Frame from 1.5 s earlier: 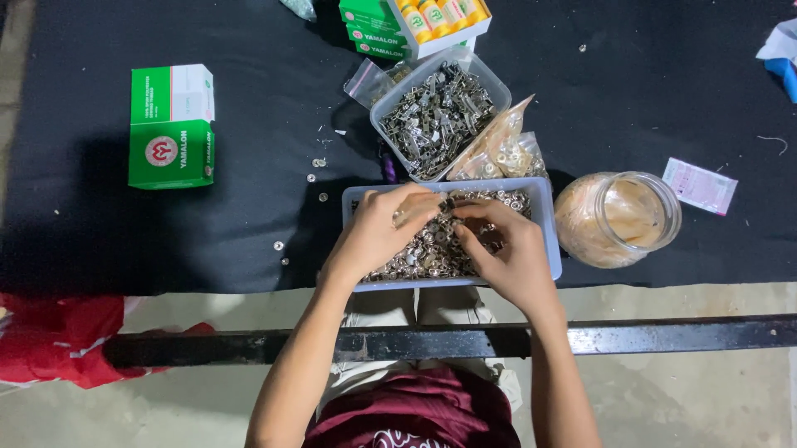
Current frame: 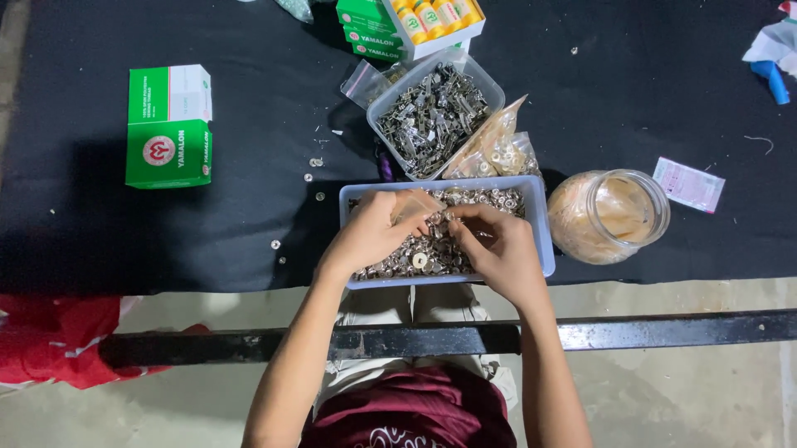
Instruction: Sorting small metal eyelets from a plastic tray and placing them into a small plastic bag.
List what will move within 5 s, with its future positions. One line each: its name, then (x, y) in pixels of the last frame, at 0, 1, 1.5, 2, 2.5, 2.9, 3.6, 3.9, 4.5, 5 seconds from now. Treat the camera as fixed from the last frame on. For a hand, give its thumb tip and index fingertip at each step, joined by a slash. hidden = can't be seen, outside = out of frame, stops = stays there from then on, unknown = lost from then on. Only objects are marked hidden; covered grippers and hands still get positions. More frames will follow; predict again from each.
small clear plastic bag: (413, 209) (413, 212) (413, 209) (412, 211) (415, 233) (430, 219) (416, 208) (415, 203) (417, 208) (421, 213)
left hand: (422, 219)/(434, 213) (433, 220)/(434, 201) (428, 220)/(435, 203) (415, 216)/(428, 210) (428, 243)/(429, 229) (448, 232)/(454, 216) (444, 233)/(444, 209) (441, 228)/(438, 200) (441, 230)/(447, 212) (438, 228)/(451, 224)
right hand: (456, 227)/(448, 213) (453, 230)/(448, 214) (466, 238)/(452, 212) (457, 247)/(455, 229) (452, 247)/(451, 235) (460, 240)/(462, 228) (445, 230)/(442, 211) (444, 235)/(437, 214) (447, 235)/(447, 226) (455, 233)/(460, 227)

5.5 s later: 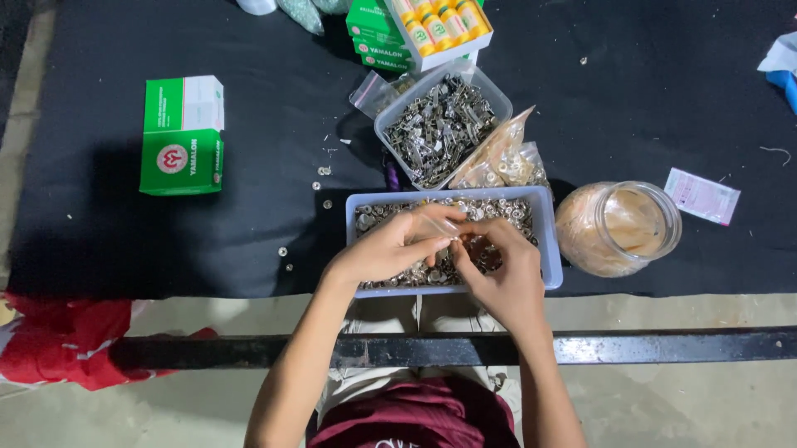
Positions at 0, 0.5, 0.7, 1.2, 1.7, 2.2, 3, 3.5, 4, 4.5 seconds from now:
small clear plastic bag: (432, 228) (444, 230) (445, 236) (434, 246) (435, 247) (436, 249) (426, 212) (429, 215) (424, 220) (419, 215)
small metal eyelet: (467, 235) (472, 230) (475, 230) (458, 246) (460, 254) (459, 246) hidden hidden hidden hidden
left hand: (443, 242)/(465, 218) (441, 228)/(462, 221) (451, 239)/(468, 238) (461, 278)/(466, 236) (460, 286)/(463, 230) (462, 295)/(467, 236) (436, 219)/(436, 208) (448, 222)/(430, 249) (446, 237)/(448, 208) (436, 233)/(451, 213)
right hand: (457, 244)/(456, 231) (475, 232)/(477, 225) (480, 231)/(481, 224) (462, 245)/(456, 238) (464, 254)/(459, 249) (462, 246)/(460, 240) (484, 229)/(489, 206) (455, 247)/(463, 210) (463, 247)/(463, 231) (481, 234)/(466, 215)

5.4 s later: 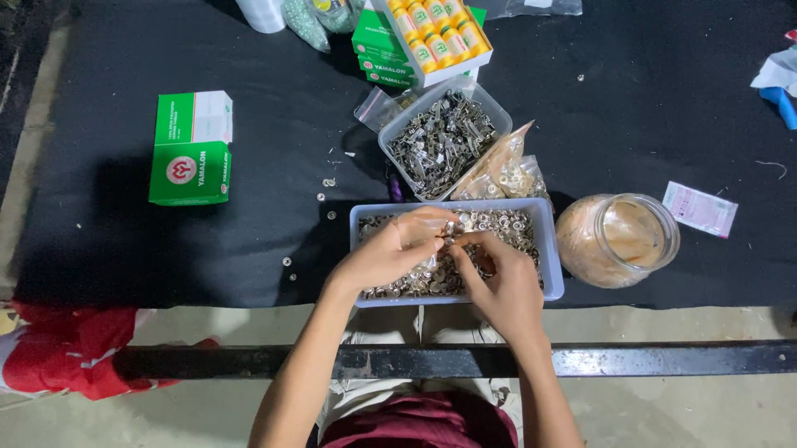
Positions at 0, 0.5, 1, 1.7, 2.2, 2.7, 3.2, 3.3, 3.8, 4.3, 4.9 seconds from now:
small clear plastic bag: (423, 230) (431, 240) (432, 255) (433, 252) (423, 223) (429, 230) (435, 244) (434, 247) (435, 246) (434, 224) (433, 226)
small metal eyelet: (450, 241) (471, 244) (450, 257) hidden hidden hidden hidden hidden hidden hidden hidden
small metal eyelet: hidden hidden hidden hidden hidden (479, 241) (467, 242) (456, 245) hidden hidden hidden
left hand: (446, 239)/(461, 215) (456, 248)/(453, 238) (444, 272)/(434, 253) (455, 271)/(443, 253) (446, 232)/(445, 225) (456, 245)/(452, 224) (462, 279)/(457, 235) (461, 281)/(458, 238) (463, 275)/(466, 226) (450, 240)/(420, 203) (445, 246)/(454, 220)
right hand: (456, 251)/(453, 247) (477, 247)/(473, 245) (453, 263)/(450, 255) (467, 259)/(449, 220) (463, 267)/(467, 244) (485, 250)/(481, 239) (467, 251)/(472, 238) (456, 252)/(459, 240) (461, 257)/(447, 245) (460, 272)/(467, 241) (474, 252)/(465, 234)

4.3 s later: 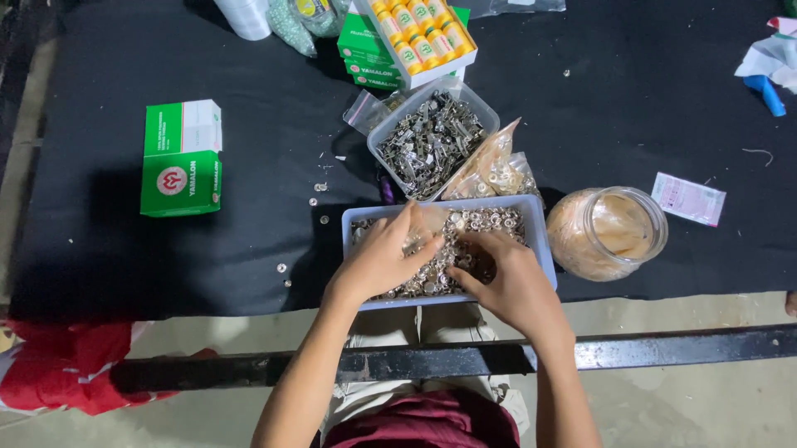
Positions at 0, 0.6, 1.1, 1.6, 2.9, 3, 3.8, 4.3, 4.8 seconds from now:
small clear plastic bag: (425, 225) (423, 227) (425, 227) (424, 230) (417, 228) (415, 227) (416, 231) (409, 225) (401, 220)
left hand: (441, 240)/(411, 204) (436, 246)/(444, 220) (433, 235)/(452, 217) (442, 242)/(454, 220) (441, 241)/(440, 224) (440, 239)/(441, 222) (429, 238)/(439, 223) (423, 231)/(443, 211) (412, 222)/(435, 209)
right hand: (453, 272)/(458, 241) (466, 251)/(456, 234) (449, 249)/(458, 211) (457, 252)/(451, 234) (447, 256)/(446, 224) (452, 257)/(449, 224) (469, 240)/(449, 223) (441, 255)/(440, 231) (420, 272)/(421, 233)

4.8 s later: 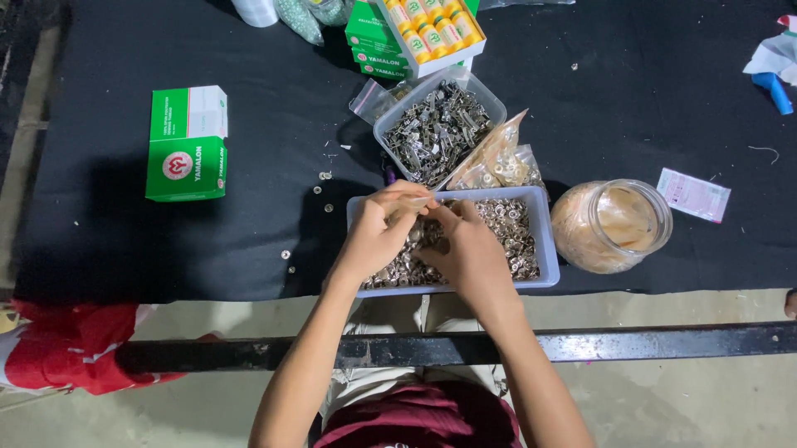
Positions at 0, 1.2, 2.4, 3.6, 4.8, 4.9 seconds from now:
small clear plastic bag: (406, 207) (393, 191) (425, 222) (432, 246) (430, 227) (432, 230)
left hand: (417, 209)/(439, 197) (408, 200)/(417, 185) (447, 231)/(450, 221) (444, 268)/(450, 242) (451, 243)/(453, 215) (452, 239)/(458, 215)
right hand: (423, 260)/(424, 221) (422, 256)/(414, 249) (469, 272)/(470, 253) (461, 265)/(456, 252) (466, 234)/(464, 224) (475, 230)/(474, 220)

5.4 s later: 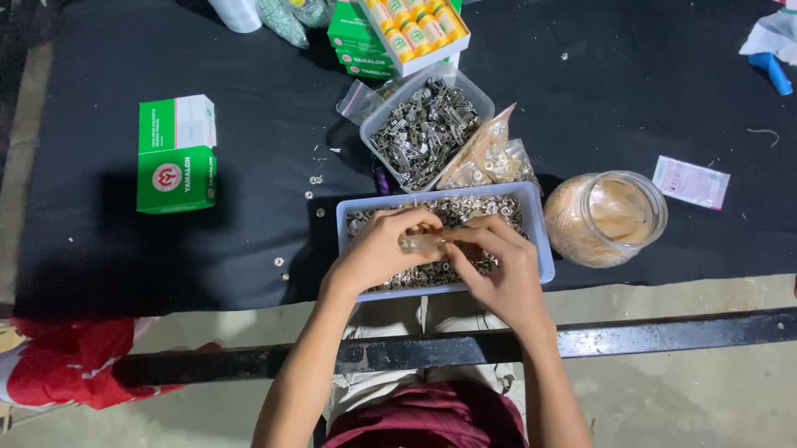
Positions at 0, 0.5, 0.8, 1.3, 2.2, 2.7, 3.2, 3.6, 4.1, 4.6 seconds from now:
small clear plastic bag: (421, 243) (423, 237) (415, 225) (411, 227) (409, 230) (409, 236) (410, 237) (409, 236) (407, 232) (408, 229)
small metal eyelet: hidden hidden hidden hidden (443, 233) (434, 241) (436, 249) (436, 244) stops
left hand: (440, 259)/(443, 231) (443, 256)/(441, 225) (432, 235)/(426, 212) (429, 237)/(426, 213) (433, 235)/(438, 212) (431, 244)/(440, 223) (426, 251)/(430, 216) (425, 249)/(430, 219) (429, 249)/(431, 219) (425, 242)/(425, 215)
right hand: (451, 245)/(445, 236) (451, 241)/(438, 217) (450, 239)/(443, 224) (469, 228)/(468, 218) (449, 245)/(442, 230) (436, 246)/(432, 234) (433, 252)/(435, 242) (439, 247)/(437, 240) (434, 251)/(432, 236) (439, 245)/(432, 235)

